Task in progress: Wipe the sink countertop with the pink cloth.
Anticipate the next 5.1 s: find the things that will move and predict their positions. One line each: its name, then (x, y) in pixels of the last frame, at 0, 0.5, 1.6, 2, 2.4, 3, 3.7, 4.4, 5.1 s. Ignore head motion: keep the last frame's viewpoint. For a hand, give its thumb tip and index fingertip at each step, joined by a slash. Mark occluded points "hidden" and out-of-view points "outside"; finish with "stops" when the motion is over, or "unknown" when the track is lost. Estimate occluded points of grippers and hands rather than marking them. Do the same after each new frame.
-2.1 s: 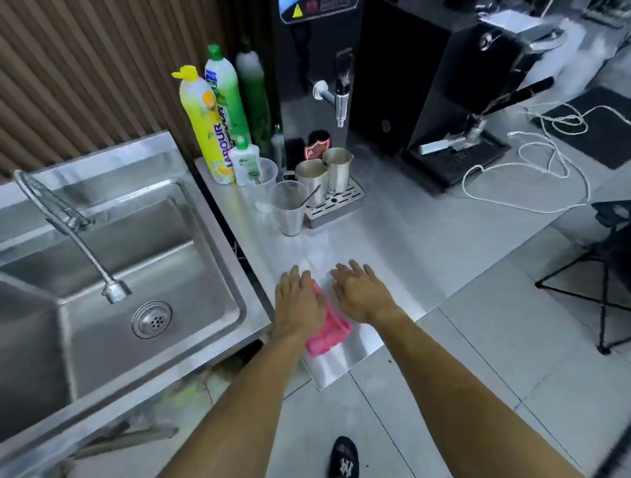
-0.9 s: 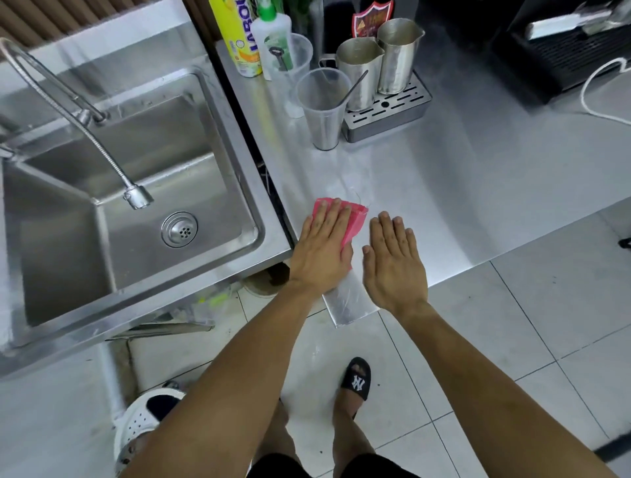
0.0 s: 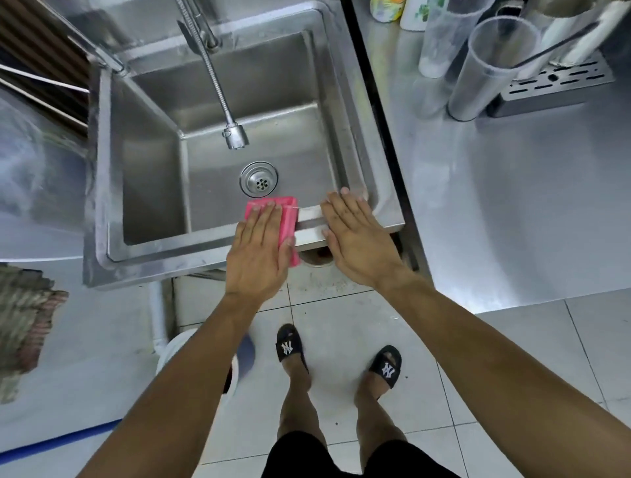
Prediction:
pink cloth: (273, 227) (249, 235) (149, 253) (133, 255) (133, 254) (149, 253) (101, 265) (100, 229) (89, 252)
left hand: (284, 237)/(271, 210) (262, 245)/(252, 217) (160, 258)/(153, 234) (140, 272)/(138, 243) (148, 257)/(137, 236) (156, 256)/(145, 238) (113, 268)/(100, 249) (103, 235)/(96, 210) (100, 257)/(84, 233)
right hand: (328, 229)/(328, 200) (312, 238)/(309, 211) (234, 260)/(219, 229) (193, 264)/(180, 238) (213, 260)/(196, 242) (232, 259)/(208, 239) (153, 264)/(143, 244) (139, 267)/(127, 250) (136, 262)/(130, 238)

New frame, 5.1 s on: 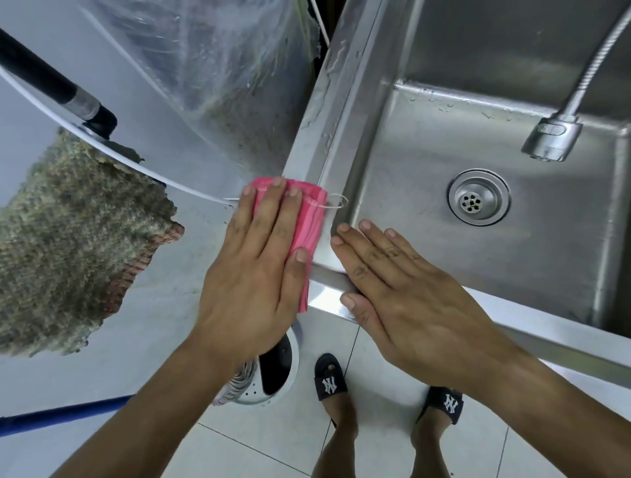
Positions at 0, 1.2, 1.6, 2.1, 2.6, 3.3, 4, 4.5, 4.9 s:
pink cloth: (283, 232) (314, 132) (337, 118) (357, 75) (356, 47) (361, 8) outside outside outside
left hand: (295, 250)/(287, 195) (314, 243)/(316, 194) (327, 222)/(312, 167) (340, 171)/(320, 118) (351, 139)/(333, 88) (362, 110)/(344, 66) (386, 53)/(363, 11) (379, 66)/(359, 22) (375, 73)/(359, 28)
right hand: (351, 291)/(345, 237) (314, 142)/(289, 120) (329, 127)/(316, 85) (341, 101)/(323, 53) (354, 70)/(338, 24) (359, 24)/outside outside outside outside

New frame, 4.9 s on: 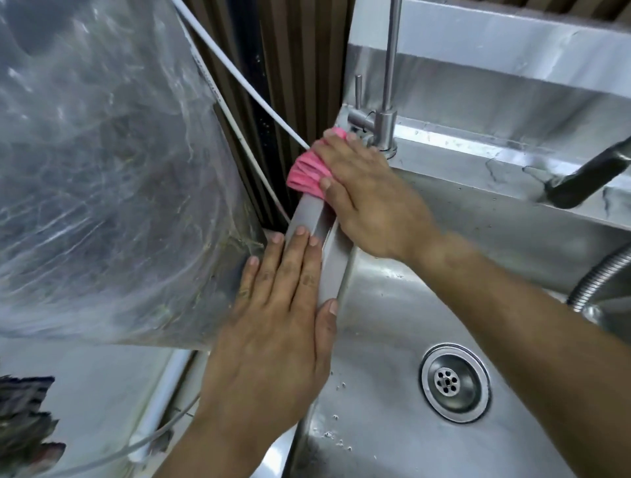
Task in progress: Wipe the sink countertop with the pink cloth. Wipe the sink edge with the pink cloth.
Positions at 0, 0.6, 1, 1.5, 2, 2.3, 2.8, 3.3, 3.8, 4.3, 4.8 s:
pink cloth: (322, 166) (327, 141) (329, 131) (329, 133) (368, 167) outside (418, 2) (404, 13) (409, 36) (411, 43) (413, 51)
left hand: (326, 301)/(309, 243) (354, 256)/(343, 200) (352, 261)/(344, 205) (352, 259)/(342, 210) (352, 262)/(343, 207) (365, 206)/(361, 171) (381, 177)/(368, 135) (389, 177)/(369, 135) (385, 179)/(368, 137) stops
right hand: (325, 177)/(321, 139) (322, 150)/(315, 121) (316, 145)/(316, 112) (312, 149)/(310, 112) (373, 184)/(362, 161) (554, 21)/outside (398, 51)/outside (377, 68)/(353, 6) (397, 103)/(367, 55) unknown

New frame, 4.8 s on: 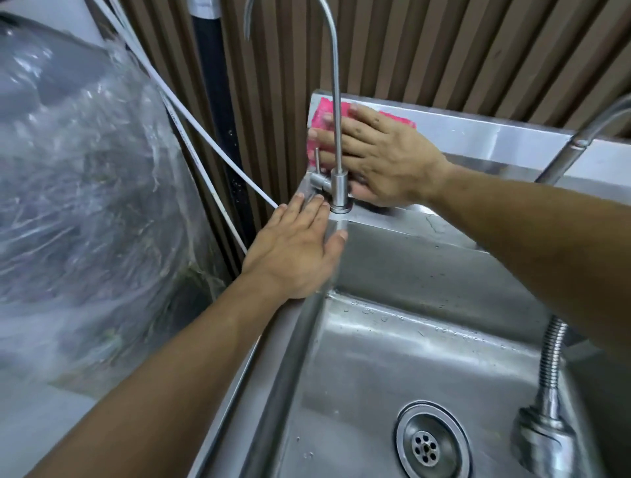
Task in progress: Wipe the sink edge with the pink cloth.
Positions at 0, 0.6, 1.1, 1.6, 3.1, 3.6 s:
pink cloth: (353, 133) (446, 146) (400, 135) (379, 123) (474, 137) (534, 133)
left hand: (341, 229)/(324, 199) (341, 230)/(327, 198) (335, 230)/(326, 199) (335, 231)/(327, 198) (416, 149)/(418, 99) (434, 162)/(438, 98)
right hand: (342, 176)/(316, 139) (420, 151)/(452, 113) (395, 148)/(402, 103) (376, 140)/(381, 96) (449, 139)/(473, 106) (513, 152)/(526, 104)

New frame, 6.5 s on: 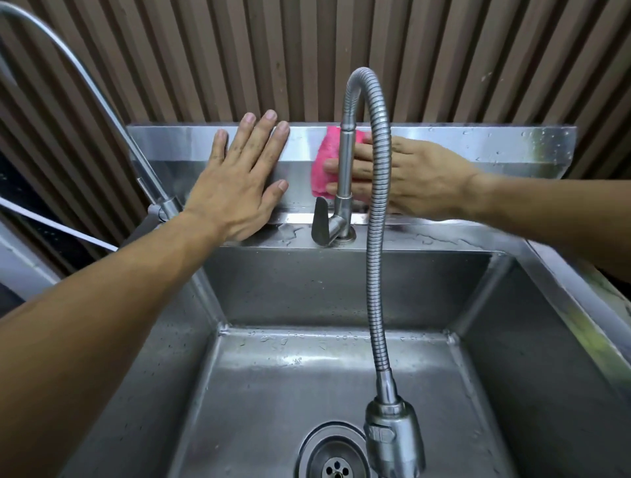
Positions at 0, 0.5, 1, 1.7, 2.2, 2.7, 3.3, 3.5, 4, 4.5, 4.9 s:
pink cloth: (347, 164) (377, 155) (410, 146) (448, 148) (471, 144) (493, 146) (512, 144) (414, 146) (413, 138) (445, 148) (256, 219)
left hand: (283, 177)/(278, 123) (281, 177)/(278, 123) (292, 176)/(287, 122) (375, 146)/(401, 109) (366, 150)/(394, 115) (371, 147)/(398, 109) (366, 148)/(393, 107) (347, 152)/(370, 109) (298, 162)/(307, 120) (208, 217)/(209, 177) (176, 273)/(179, 238)

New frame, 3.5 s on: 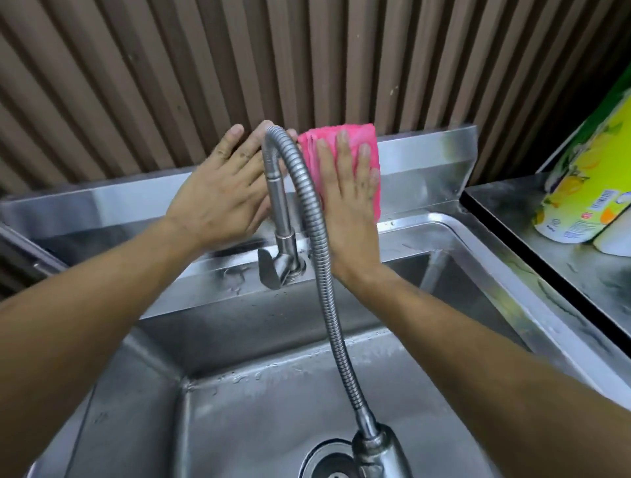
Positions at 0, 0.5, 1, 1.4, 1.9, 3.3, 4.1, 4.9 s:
pink cloth: (342, 169) (340, 161) (372, 183) (195, 350) (155, 286) (153, 284) (160, 281) (123, 268)
left hand: (278, 185)/(291, 138) (228, 206)/(228, 160) (139, 297)/(128, 247) (116, 365)/(110, 319) (108, 361)/(100, 316) (91, 356)/(90, 311) stops
right hand: (312, 190)/(329, 140) (312, 184)/(326, 134) (375, 166)/(368, 136) (191, 386)/(184, 303) (138, 306)/(157, 252) (135, 318)/(143, 271) (168, 316)/(137, 281) (120, 258)/(108, 241)

